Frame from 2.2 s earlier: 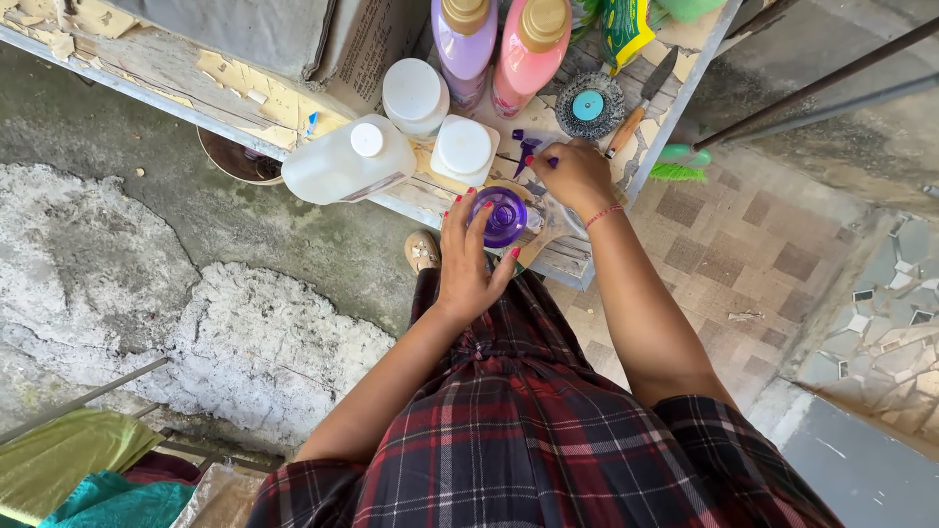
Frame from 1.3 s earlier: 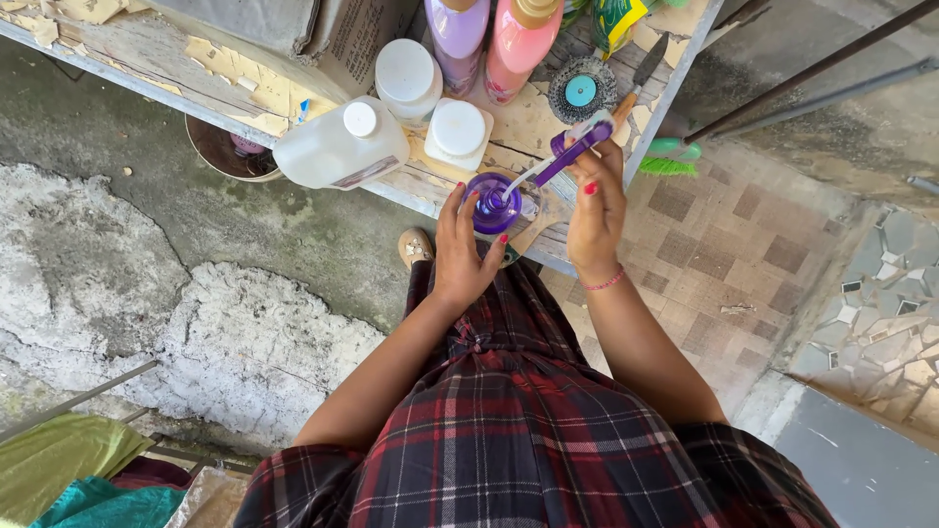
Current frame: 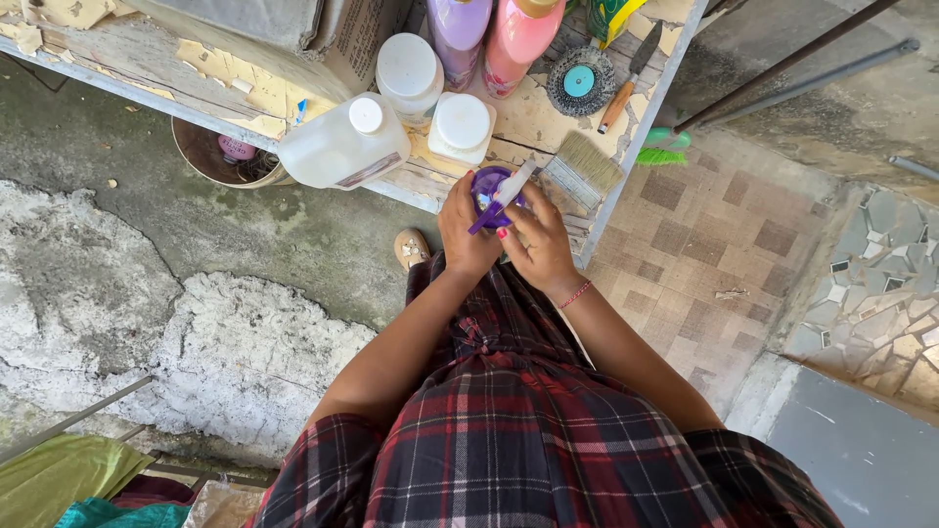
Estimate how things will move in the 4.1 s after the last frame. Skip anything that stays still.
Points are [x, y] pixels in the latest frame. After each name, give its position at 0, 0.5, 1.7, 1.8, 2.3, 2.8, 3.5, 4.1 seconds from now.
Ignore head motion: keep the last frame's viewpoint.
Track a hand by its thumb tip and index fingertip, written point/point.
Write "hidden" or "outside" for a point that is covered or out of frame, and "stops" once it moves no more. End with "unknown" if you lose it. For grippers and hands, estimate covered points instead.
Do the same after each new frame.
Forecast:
round purple spray bottle body: [494, 198] [518, 215] [557, 239] [557, 239] [551, 235] [557, 232] [565, 253] [563, 261]
purple and white trigger spray head: [505, 194] [551, 181] [649, 162] [643, 160] [622, 150] [611, 162] [634, 135] [628, 181]
left hand: [512, 217]/[468, 171] [541, 247]/[490, 185] [527, 245]/[557, 195] [525, 246]/[557, 197] [527, 246]/[553, 192] [550, 267]/[551, 179] [546, 289]/[573, 197] [545, 286]/[576, 217]
right hand: [500, 228]/[497, 197] [558, 204]/[544, 185] [692, 219]/[627, 189] [683, 218]/[621, 184] [662, 207]/[601, 179] [651, 238]/[598, 194] [789, 97]/[630, 71] [662, 199]/[594, 102]

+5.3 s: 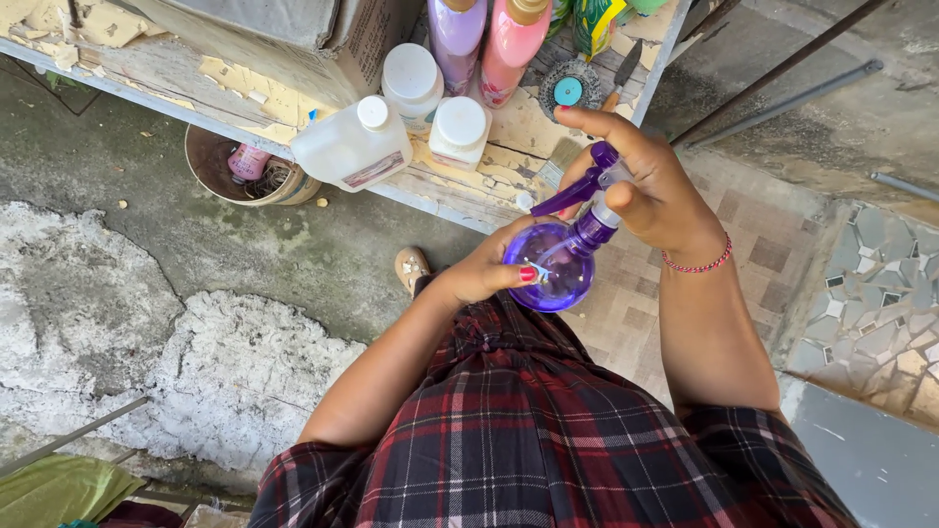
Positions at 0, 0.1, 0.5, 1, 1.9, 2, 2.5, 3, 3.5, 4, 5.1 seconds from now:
round purple spray bottle body: [549, 267] [549, 260] [544, 233] [551, 222] [565, 241] [565, 248] [554, 235] [555, 239] [562, 258] stops
purple and white trigger spray head: [606, 176] [602, 166] [608, 139] [614, 117] [645, 135] [641, 142] [629, 161] [639, 190] [629, 201] [640, 190] [618, 199]
left hand: [531, 273]/[562, 225] [535, 275]/[557, 220] [549, 265]/[538, 189] [561, 263]/[537, 174] [518, 208]/[567, 215] [519, 208]/[571, 222] [511, 216]/[559, 197] [528, 222]/[563, 198] [532, 208]/[583, 225] [538, 217]/[579, 227] [537, 205]/[579, 219]
right hand: [616, 202]/[564, 115] [602, 187]/[564, 108] [643, 125]/[601, 79] [616, 172]/[616, 77] [657, 195]/[615, 88] [647, 205]/[607, 94] [730, 270]/[636, 114] [640, 218]/[603, 83] [609, 259]/[563, 145] [616, 224]/[584, 124] [579, 233]/[557, 154]

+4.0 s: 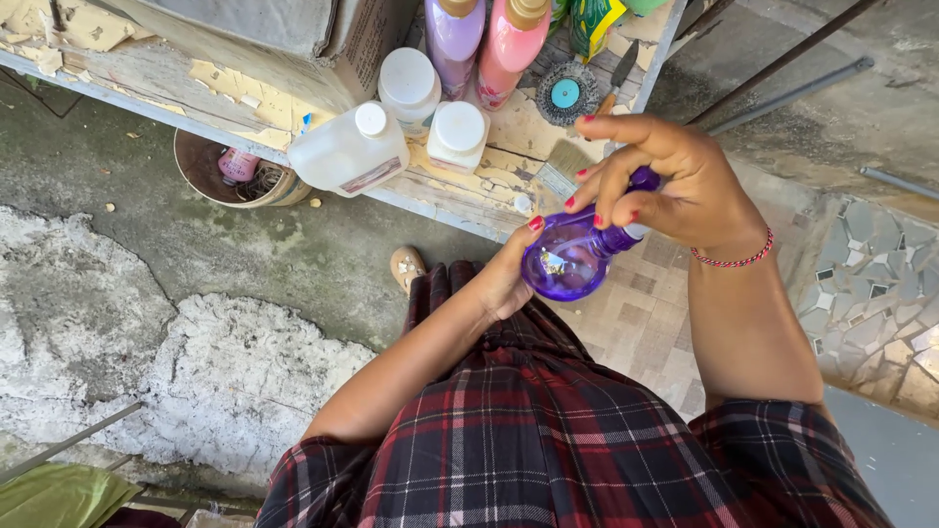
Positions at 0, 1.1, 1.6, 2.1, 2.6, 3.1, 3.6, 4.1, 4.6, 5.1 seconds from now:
round purple spray bottle body: [565, 257] [565, 253] [534, 230] [565, 257] [564, 253] [563, 254] [565, 259] [559, 255] [561, 256] [564, 265]
purple and white trigger spray head: [640, 188] [618, 197] [621, 163] [625, 186] [635, 190] [623, 205] [630, 227] stops
left hand: [536, 217]/[576, 227] [535, 205]/[576, 219] [483, 200]/[529, 187] [527, 195]/[588, 223] [531, 206]/[573, 216] [529, 199]/[578, 218] [534, 205]/[582, 220] [528, 204]/[570, 220] [528, 202]/[573, 218] [534, 210]/[579, 226]
right hand: [617, 222]/[584, 124] [580, 231]/[558, 153] [588, 145]/[602, 91] [592, 217]/[589, 115] [598, 199]/[607, 100] [579, 235]/[588, 115] [598, 267]/[602, 129] [593, 259]/[604, 131] [595, 262]/[604, 133] [607, 278]/[601, 138]

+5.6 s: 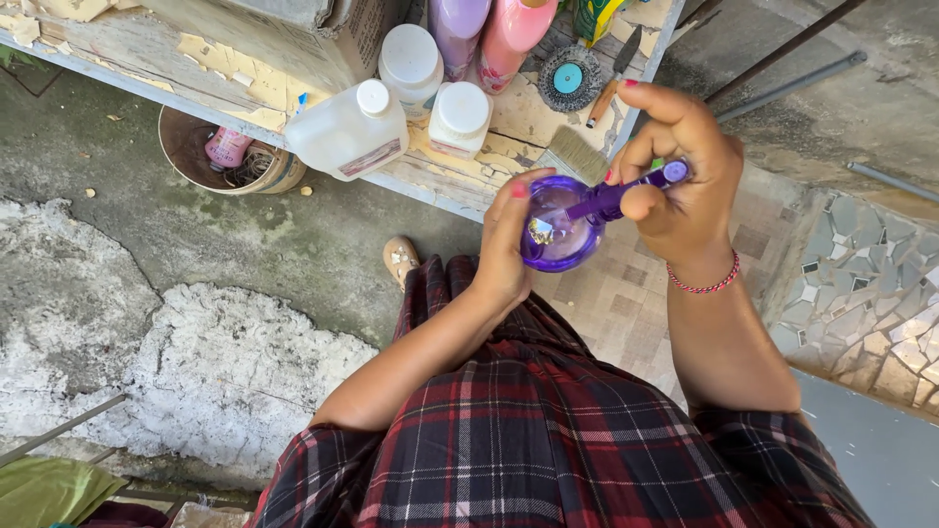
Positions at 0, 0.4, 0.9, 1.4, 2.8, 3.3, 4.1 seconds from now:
round purple spray bottle body: [559, 224] [555, 229] [580, 256] [554, 208] [565, 203] stops
purple and white trigger spray head: [654, 182] [621, 194] [631, 203] [632, 149] [650, 137] [637, 104] [665, 105]
left hand: [519, 186]/[549, 174] [514, 191]/[559, 184] [549, 198]/[604, 229] [503, 179]/[546, 160] [587, 243]/[542, 170] [605, 257]/[543, 158] [608, 246]/[541, 165]
right hand: [626, 211]/[629, 99] [587, 223]/[583, 107] [611, 242]/[585, 124] [587, 148]/[610, 100] [655, 103]/[642, 92] [679, 177]/[648, 84] [625, 215]/[686, 71]

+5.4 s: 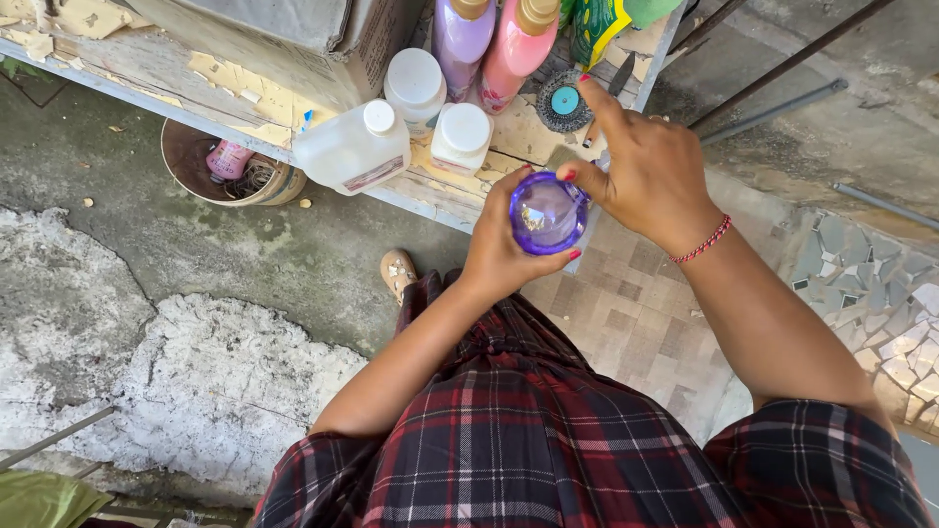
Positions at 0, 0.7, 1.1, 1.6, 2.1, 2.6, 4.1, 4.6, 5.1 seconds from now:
round purple spray bottle body: [549, 214] [570, 251] [566, 243] [560, 239] [568, 261] [574, 244] [573, 233] [597, 263] [605, 243]
purple and white trigger spray head: hidden [671, 190] [653, 194] [631, 166] [661, 196] [644, 194] [660, 185] [698, 184] [690, 163]
left hand: [573, 254]/[523, 169] [547, 242]/[572, 218] [574, 277]/[561, 203] [581, 277]/[548, 197] [541, 219]/[592, 234] [590, 281]/[567, 203] [601, 268]/[552, 192] [560, 216]/[622, 230] [610, 246]/[598, 206]
right hand: [556, 170]/[589, 78] [844, 187]/[631, 130] [770, 160]/[589, 141] [727, 95]/[606, 98] [745, 252]/[610, 158] [661, 195]/[583, 141] [785, 121]/[611, 129] [907, 213]/[673, 143] [827, 135]/[648, 122]

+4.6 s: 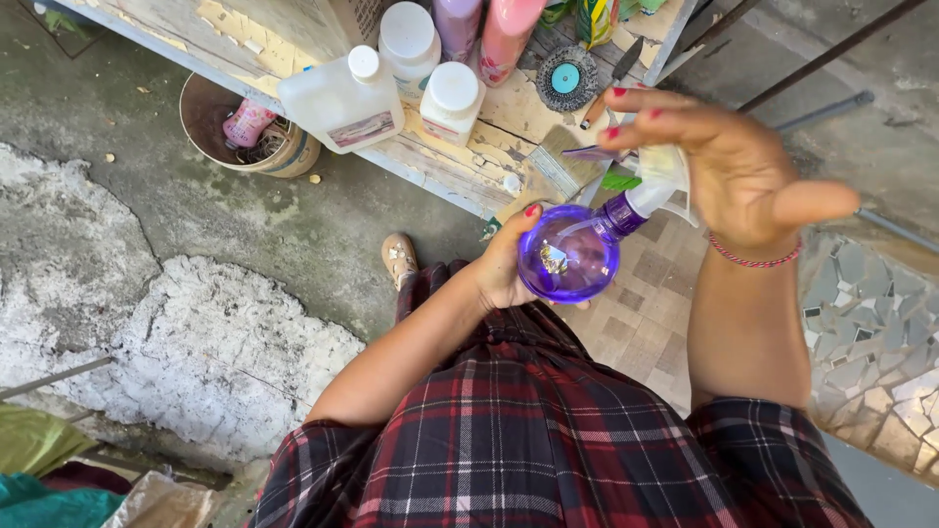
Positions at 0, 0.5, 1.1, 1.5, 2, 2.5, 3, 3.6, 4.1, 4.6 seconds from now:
round purple spray bottle body: [568, 254] [579, 234] [581, 252] [562, 228] [561, 243] [570, 239] [570, 232] [576, 238] [567, 242] [589, 279]
purple and white trigger spray head: [657, 170] [659, 153] [684, 201] [643, 192] [674, 192] [681, 195] [665, 179] [635, 126] [639, 134] [701, 231]
left hand: [533, 201]/[598, 224] [581, 236]/[578, 198] [562, 237]/[593, 217] [589, 267]/[546, 180] [535, 215]/[568, 210] [567, 241]/[569, 203] [600, 266]/[547, 186] [538, 213]/[582, 199] [526, 200]/[583, 209] [555, 213]/[621, 253]
right hand: [854, 210]/[641, 129] [792, 129]/[624, 109] [716, 229]/[629, 120] [644, 179]/[600, 135] [864, 146]/[654, 139] [846, 164]/[623, 147] [814, 130]/[639, 132] [798, 121]/[636, 92] [878, 149]/[718, 43] [891, 349]/[648, 201]

